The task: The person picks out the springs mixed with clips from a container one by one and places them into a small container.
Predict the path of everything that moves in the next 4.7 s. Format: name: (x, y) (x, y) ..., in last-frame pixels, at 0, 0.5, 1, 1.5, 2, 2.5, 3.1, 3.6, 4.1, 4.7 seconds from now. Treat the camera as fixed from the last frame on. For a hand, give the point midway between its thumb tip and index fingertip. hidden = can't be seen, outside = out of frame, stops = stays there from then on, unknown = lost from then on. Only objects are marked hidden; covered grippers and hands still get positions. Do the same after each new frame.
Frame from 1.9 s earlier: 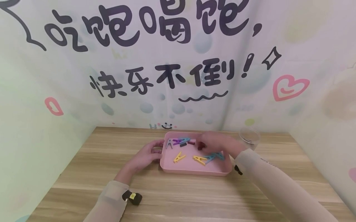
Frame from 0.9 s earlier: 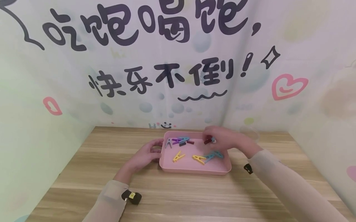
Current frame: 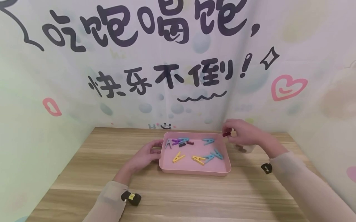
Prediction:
dark red spring: (226, 134) (237, 132) (246, 131) (248, 132) hidden hidden hidden hidden hidden hidden
right hand: (225, 137) (235, 134) (244, 133) (246, 134) (241, 129) (230, 129) (215, 133) (207, 137) (198, 140) (190, 144)

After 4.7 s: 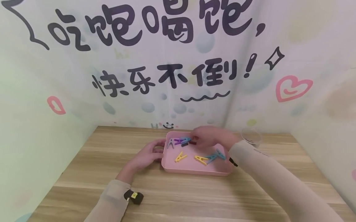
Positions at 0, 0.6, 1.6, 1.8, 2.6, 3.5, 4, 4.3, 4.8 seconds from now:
dark red spring: (192, 142) (193, 142) (197, 146) (198, 144) (206, 139) (223, 135) (236, 134) (245, 133) (253, 132)
right hand: (192, 144) (191, 145) (194, 149) (196, 148) (205, 142) (221, 140) (235, 137) (242, 137) (251, 135)

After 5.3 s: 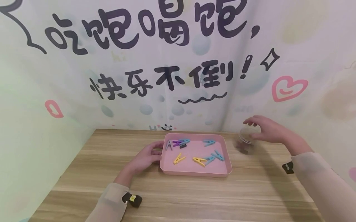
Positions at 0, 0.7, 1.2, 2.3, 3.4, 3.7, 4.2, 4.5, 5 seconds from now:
black spring: (183, 146) (183, 146) (183, 146) (183, 146) (183, 146) (183, 146) (186, 150) (188, 148) (194, 145)
right hand: (246, 130) (235, 130) (224, 131) (194, 141) (181, 146) (182, 148) (184, 153) (186, 152) (192, 148)

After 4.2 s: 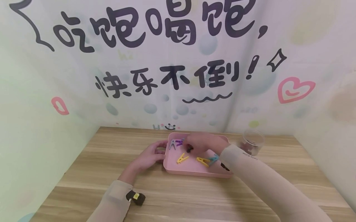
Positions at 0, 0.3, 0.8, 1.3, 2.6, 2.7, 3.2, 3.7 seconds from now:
black spring: (190, 149) (192, 148) (198, 145) (208, 140) (236, 134) (239, 133) (251, 132) (257, 133)
right hand: (188, 153) (189, 151) (196, 148) (206, 143) (234, 137) (237, 136) (249, 135) (255, 136)

